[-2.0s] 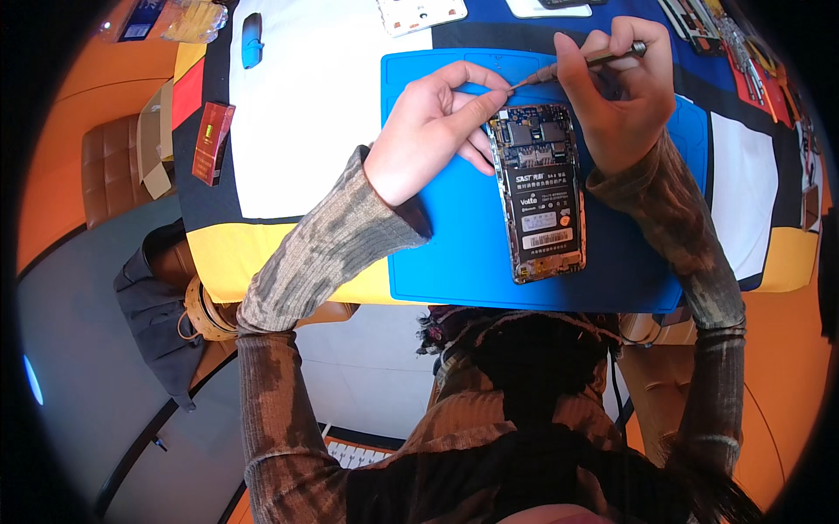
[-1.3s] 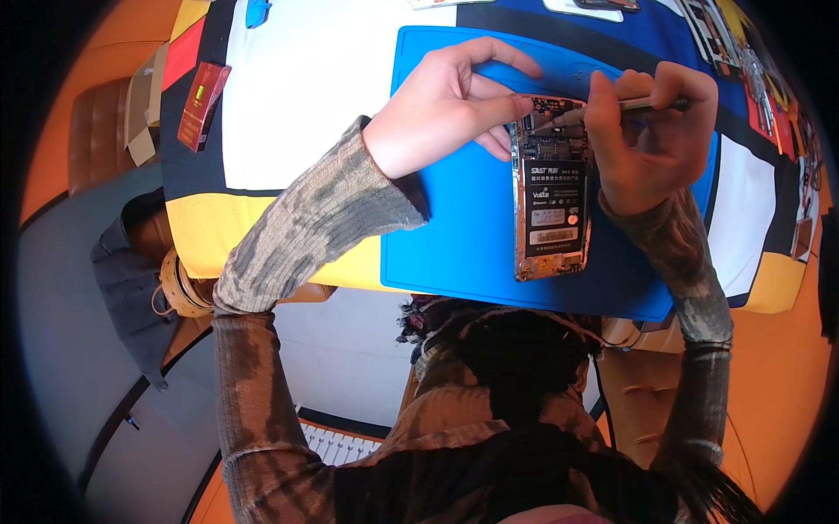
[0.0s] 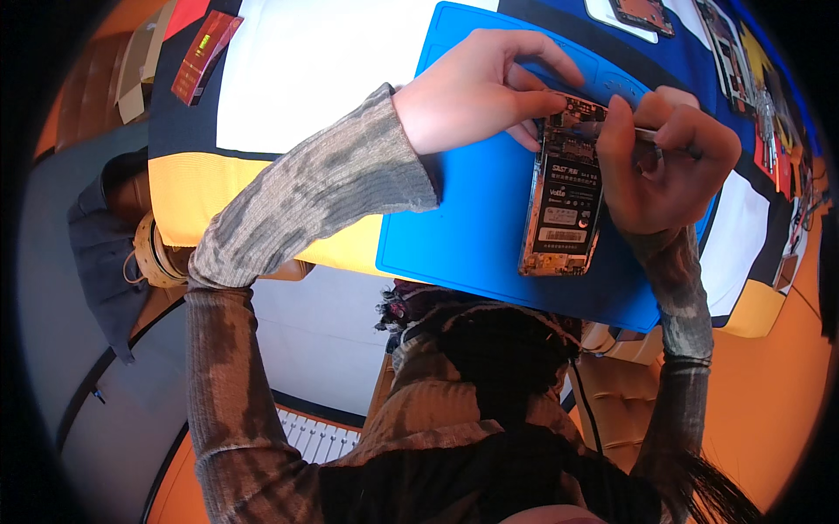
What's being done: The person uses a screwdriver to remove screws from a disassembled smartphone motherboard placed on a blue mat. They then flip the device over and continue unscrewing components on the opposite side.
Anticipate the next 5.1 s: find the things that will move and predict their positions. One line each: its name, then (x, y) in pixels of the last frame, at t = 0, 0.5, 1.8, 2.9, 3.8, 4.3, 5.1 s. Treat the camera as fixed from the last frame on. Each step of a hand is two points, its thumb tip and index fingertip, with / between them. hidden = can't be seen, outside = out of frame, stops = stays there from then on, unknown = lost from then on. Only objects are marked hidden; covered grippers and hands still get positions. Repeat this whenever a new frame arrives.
metal precision screwdriver: (624, 132) (621, 136) (624, 129) (624, 128) (640, 67) (622, 62) (637, 81)
left hand: (564, 103)/(577, 86) (566, 104)/(579, 81) (560, 108)/(567, 81) (553, 107)/(565, 79) (537, 125)/(564, 91) (543, 89)/(546, 86) (551, 86)/(546, 78)
right hand: (610, 110)/(663, 107) (607, 130)/(650, 128) (593, 110)/(645, 91) (585, 106)/(635, 122) (622, 52)/(664, 67) (602, 50)/(649, 59) (610, 69)/(665, 82)

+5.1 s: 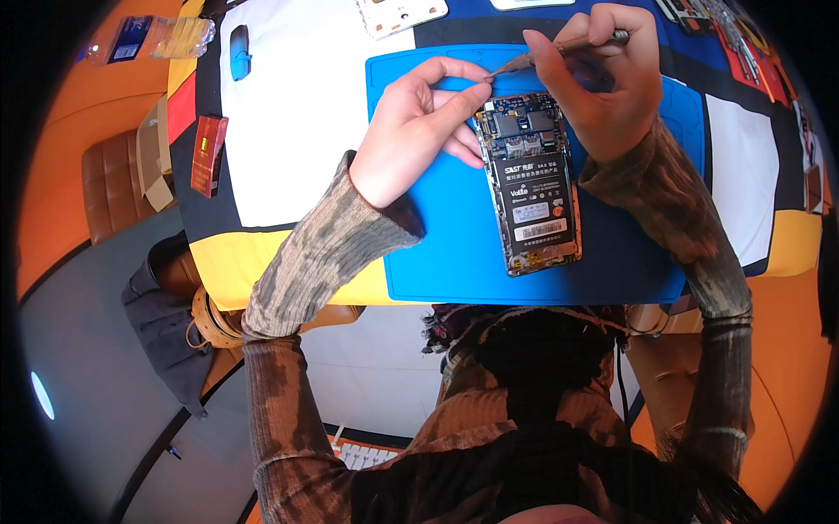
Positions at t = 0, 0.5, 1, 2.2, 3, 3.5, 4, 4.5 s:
metal precision screwdriver: (557, 51) (561, 52) (561, 56) (573, 95) (558, 104) (535, 128) (556, 124) (548, 106)
left hand: (485, 93)/(486, 85) (485, 89)/(488, 85) (492, 97)/(485, 97) (488, 119)/(495, 74) (490, 121)/(494, 77) (495, 116)/(499, 77) (488, 128)/(516, 71) (484, 136)/(514, 75)
right hand: (528, 52)/(584, 37) (534, 50)/(593, 39) (534, 55)/(584, 41) (541, 86)/(583, 62) (528, 101)/(568, 72) (517, 133)/(523, 122) (523, 121)/(527, 105) (526, 109)/(537, 86)

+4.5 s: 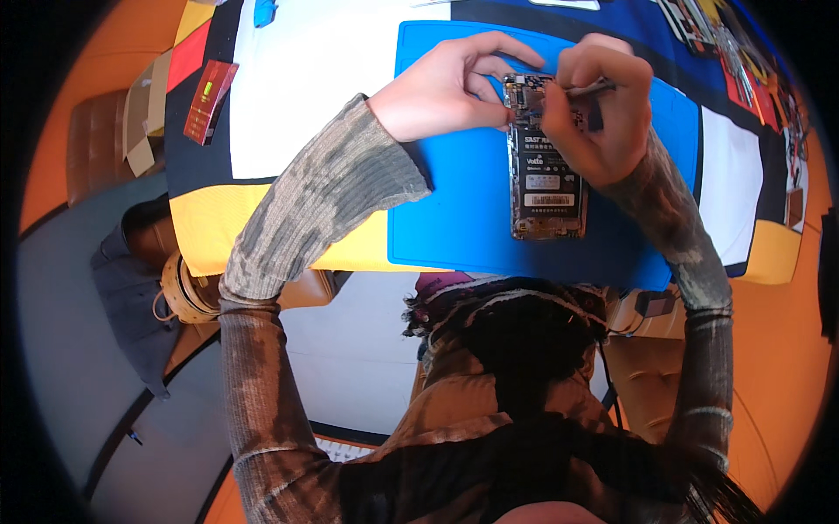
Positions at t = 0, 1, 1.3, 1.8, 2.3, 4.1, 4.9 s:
metal precision screwdriver: (574, 92) (586, 31) (582, 20) (567, 33) (570, 31) (626, 82) (628, 78)
left hand: (502, 115)/(537, 65) (494, 101)/(520, 51) (515, 76)/(496, 64) (506, 58)/(497, 53) (506, 65)/(493, 48) (492, 59)/(492, 41) (496, 58)/(493, 44)
right hand: (551, 93)/(571, 71) (566, 15)/(600, 16) (565, 8)/(600, 13) (554, 16)/(582, 12) (561, 16)/(596, 21) (612, 64)/(635, 67) (612, 77)/(624, 65)

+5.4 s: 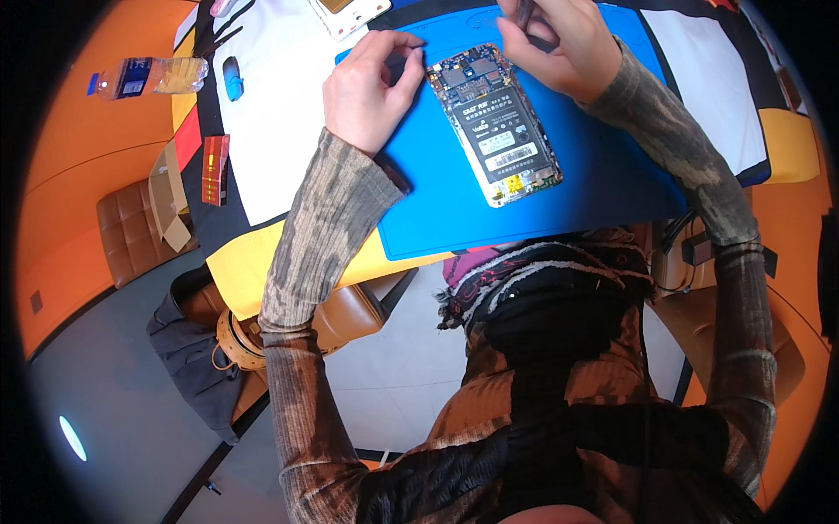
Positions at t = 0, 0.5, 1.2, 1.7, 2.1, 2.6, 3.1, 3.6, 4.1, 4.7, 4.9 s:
metal precision screwdriver: (523, 20) (521, 18) (519, 15) (512, 14) (500, 19) (510, 13) (538, 5) outside outside stops
left hand: (421, 58)/(417, 48) (420, 58)/(416, 48) (418, 56)/(412, 48) (404, 49)/(397, 41) (401, 45)/(395, 34) (415, 38)/(412, 31) (421, 31)/(404, 30) (443, 62)/(428, 60) (446, 67)/(435, 57) (447, 65)/(434, 59) (438, 62)/(434, 56)
right hand: (518, 25)/(512, 13) (508, 20)/(505, 6) (504, 17)/(508, 5) (499, 19)/(496, 1) (488, 29)/(481, 7) (493, 24)/(492, 6) outside outside outside stops

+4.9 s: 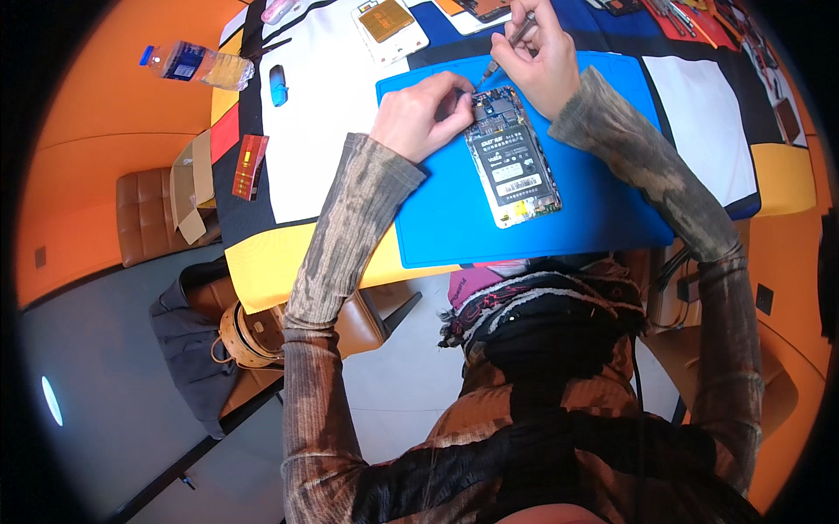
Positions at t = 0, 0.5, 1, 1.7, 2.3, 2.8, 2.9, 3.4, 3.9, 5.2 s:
metal precision screwdriver: (506, 51) (496, 76) (491, 81) (474, 86) (473, 88) (471, 86) (473, 85) (472, 83) (501, 29) (486, 42)
left hand: (469, 101)/(466, 95) (458, 96)/(463, 89) (460, 98)/(457, 93) (460, 98)/(460, 89) (459, 101)/(461, 89) (459, 100)/(458, 92) (460, 99)/(459, 91) (459, 99)/(460, 90) (434, 78)/(436, 73) (455, 84)/(444, 74)
right hand: (495, 39)/(513, 22) (477, 85)/(486, 64) (469, 88)/(479, 69) (464, 93)/(454, 76) (457, 102)/(448, 74) (456, 102)/(445, 77) (456, 97)/(449, 73) (456, 95)/(453, 76) (497, 21)/(517, 13) (480, 32)/(501, 27)

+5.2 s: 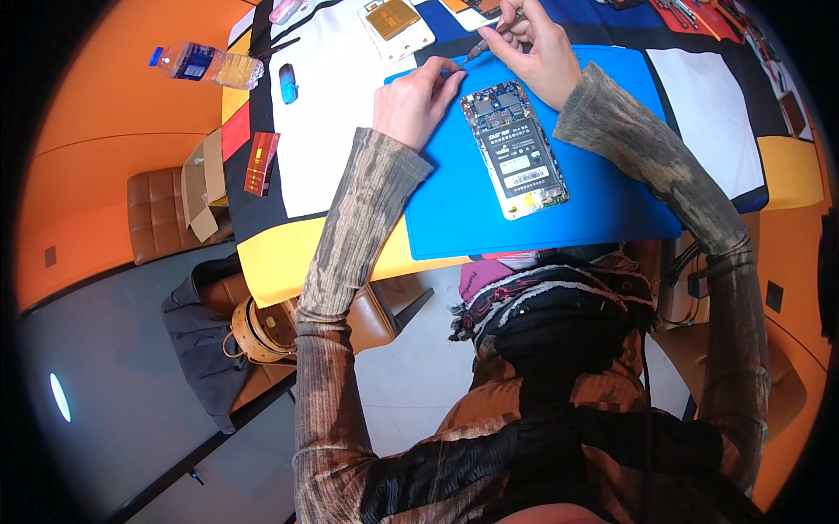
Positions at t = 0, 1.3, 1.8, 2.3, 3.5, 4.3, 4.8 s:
metal precision screwdriver: (492, 38) (490, 40) (495, 79) (492, 97) (562, 74) (573, 82) (575, 86)
right hand: (485, 28)/(505, 23) (486, 30)/(505, 23) (479, 93)/(485, 77) (476, 111)/(476, 97) (549, 63)/(564, 50) (559, 70)/(574, 59) (560, 70)/(575, 59)

